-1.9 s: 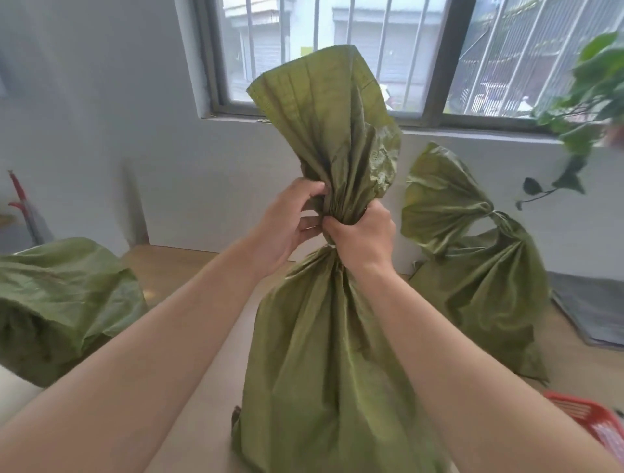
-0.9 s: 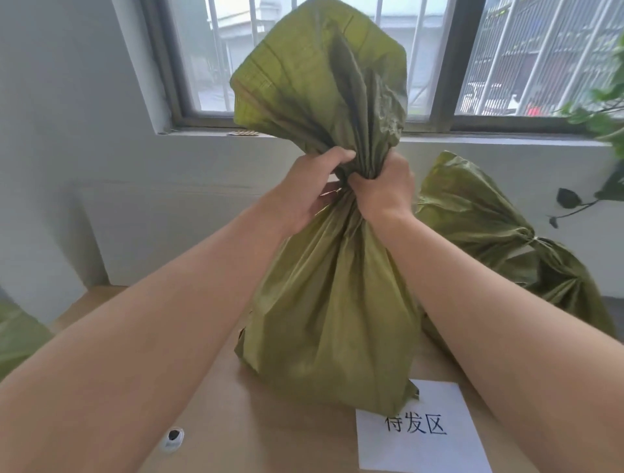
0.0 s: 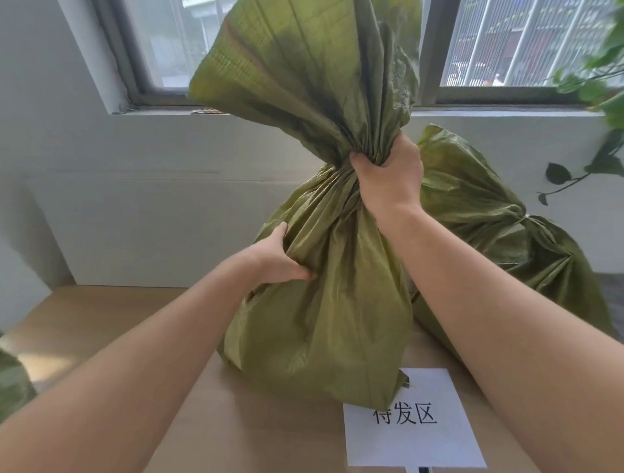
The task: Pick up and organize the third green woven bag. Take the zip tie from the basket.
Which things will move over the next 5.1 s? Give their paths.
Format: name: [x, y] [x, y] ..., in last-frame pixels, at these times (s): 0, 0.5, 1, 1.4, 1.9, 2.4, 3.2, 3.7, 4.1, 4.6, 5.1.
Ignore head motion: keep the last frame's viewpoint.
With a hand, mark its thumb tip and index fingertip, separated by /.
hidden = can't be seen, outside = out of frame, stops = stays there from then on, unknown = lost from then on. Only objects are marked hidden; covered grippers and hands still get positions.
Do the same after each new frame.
green woven bag: [327, 263] [338, 271] [400, 359] outside hidden hidden hidden hidden outside outside outside
left hand: [316, 280]/[286, 223] [386, 213]/[324, 164] [376, 204]/[379, 185] [535, 435]/[558, 420] unknown
right hand: [356, 151]/[366, 141] [353, 151]/[362, 139] [352, 137]/[381, 98] [461, 421]/[499, 258] unknown

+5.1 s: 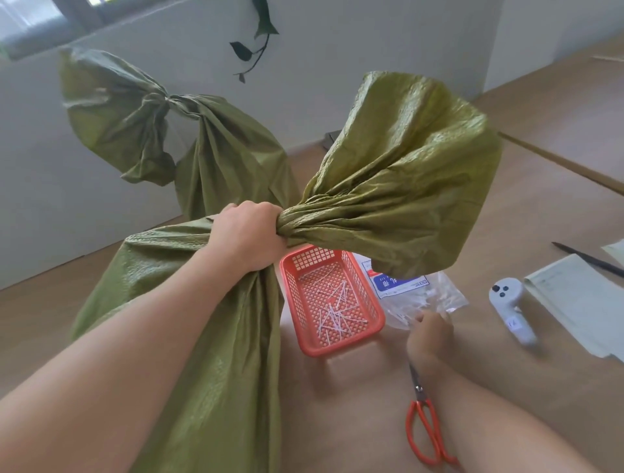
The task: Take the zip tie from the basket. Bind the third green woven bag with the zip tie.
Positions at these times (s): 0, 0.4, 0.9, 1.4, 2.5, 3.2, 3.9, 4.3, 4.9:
green woven bag: [229, 327] [218, 331] [122, 375] outside outside outside outside outside outside
white zip tie: hidden hidden [384, 273] outside outside outside outside outside outside
left hand: [287, 227]/[280, 235] [283, 226]/[276, 234] [166, 244]/[166, 257] outside outside outside outside outside outside
right hand: [425, 331]/[417, 325] [427, 328]/[436, 317] [402, 283]/[397, 277] outside outside outside outside outside outside

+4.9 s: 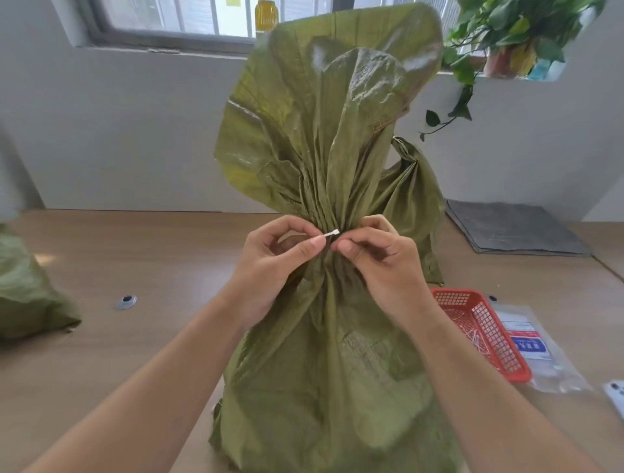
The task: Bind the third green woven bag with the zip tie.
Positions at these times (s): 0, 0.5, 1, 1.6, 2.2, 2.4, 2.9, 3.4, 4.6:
green woven bag: [331, 322] [321, 319] [314, 325] [312, 322] [315, 324] [313, 323] [318, 328] [313, 332] [322, 353]
white zip tie: [331, 233] [318, 228] [313, 247] [313, 248] [316, 257] [313, 253] [311, 250] [310, 248] [315, 271]
left hand: [322, 241]/[318, 242] [313, 240]/[309, 240] [306, 250]/[304, 252] [309, 250]/[305, 253] [314, 259]/[306, 261] [315, 256]/[307, 259] [320, 251]/[310, 258] [314, 249]/[306, 256] [296, 274]/[293, 286]
right hand: [339, 247]/[334, 244] [331, 240]/[323, 233] [321, 252]/[320, 240] [317, 251]/[315, 236] [319, 260]/[320, 243] [315, 264]/[319, 250] [323, 248]/[326, 247] [314, 252]/[317, 247] [336, 263]/[335, 261]

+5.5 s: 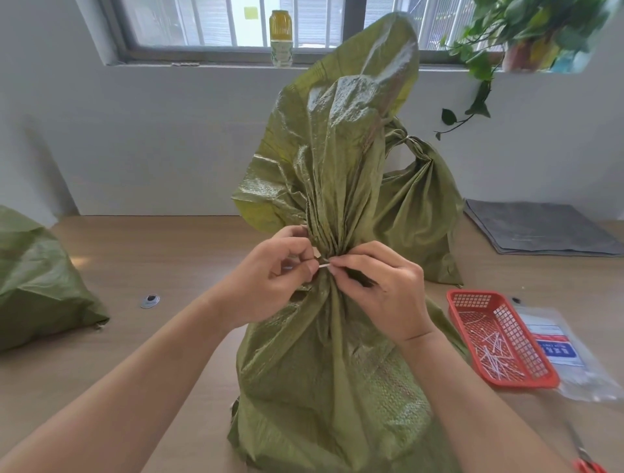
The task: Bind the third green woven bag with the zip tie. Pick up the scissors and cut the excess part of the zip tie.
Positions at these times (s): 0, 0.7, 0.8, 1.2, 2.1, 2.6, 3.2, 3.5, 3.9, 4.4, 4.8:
green woven bag: [331, 336] [331, 343] [330, 341] [315, 339] [329, 369] [324, 364] [326, 373] stops
white zip tie: [326, 264] [324, 269] [323, 269] [300, 249] [273, 292] [269, 290] stops
red-handled scissors: [583, 458] [583, 458] [583, 458] [583, 458] [583, 458] [583, 458] [583, 458] [583, 458] [587, 463] [591, 469] [604, 462]
left hand: [316, 266]/[308, 280] [314, 273]/[300, 288] [310, 272]/[297, 287] [299, 241]/[285, 245] [276, 309]/[262, 299] [258, 274]/[245, 274] [426, 310]/[416, 301] [561, 371]/[549, 359] outside [618, 447]/[606, 439] outside/[616, 427]
right hand: [339, 263]/[339, 258] [333, 270]/[337, 264] [330, 273]/[334, 263] [319, 261]/[330, 250] [307, 303]/[312, 292] [295, 287]/[302, 273] [436, 313]/[425, 297] [576, 376]/[556, 362] outside outside outside

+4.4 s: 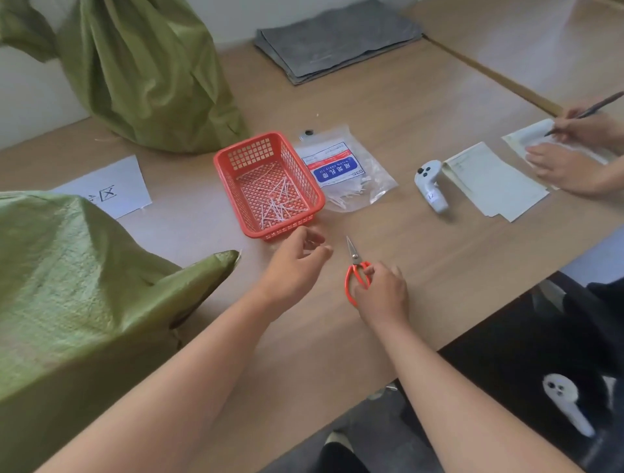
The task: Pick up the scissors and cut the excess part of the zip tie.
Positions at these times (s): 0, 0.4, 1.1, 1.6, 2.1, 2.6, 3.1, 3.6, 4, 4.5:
red-handled scissors: [358, 268] [366, 257] outside outside outside outside outside outside outside outside
left hand: [328, 246]/[325, 242] [325, 232]/[323, 227] outside outside outside outside outside outside outside outside
right hand: [362, 281]/[364, 272] [372, 272]/[384, 264] outside outside outside outside outside outside outside outside

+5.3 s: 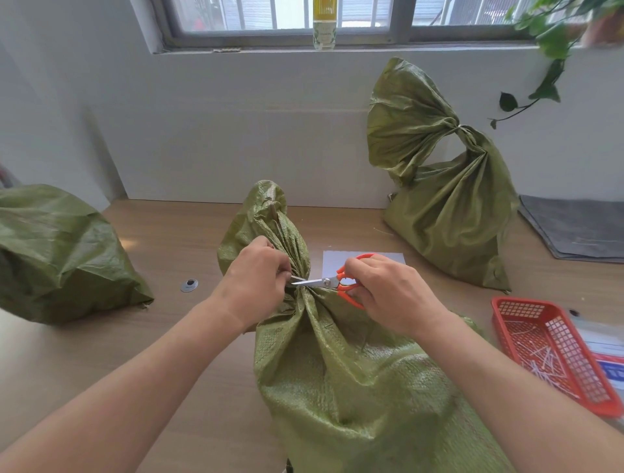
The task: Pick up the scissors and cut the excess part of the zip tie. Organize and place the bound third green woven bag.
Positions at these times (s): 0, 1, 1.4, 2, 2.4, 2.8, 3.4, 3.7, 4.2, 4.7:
green woven bag: [353, 369] [353, 369] [353, 369] [353, 369] [353, 369] [353, 369] [353, 369] [353, 369] [353, 369] [338, 367]
red-handled scissors: [336, 282] [369, 261] [456, 287] outside outside outside outside stops
white zip tie tail piece: hidden [305, 268] [425, 301] [615, 351] [613, 362] hidden hidden hidden hidden hidden
left hand: [287, 267]/[289, 270] [300, 263]/[303, 268] [391, 287]/[396, 294] [599, 351]/[599, 355] [604, 352]/[600, 360] [589, 356]/[589, 364] [591, 329]/[577, 338] [573, 284]/[533, 299] [312, 245]/[311, 264] [268, 313]/[281, 307]
right hand: [354, 288]/[347, 276] [371, 278]/[376, 270] [454, 313]/[465, 305] outside outside outside outside [585, 333]/[582, 335] [380, 271]/[376, 270] [290, 283]/[305, 292]

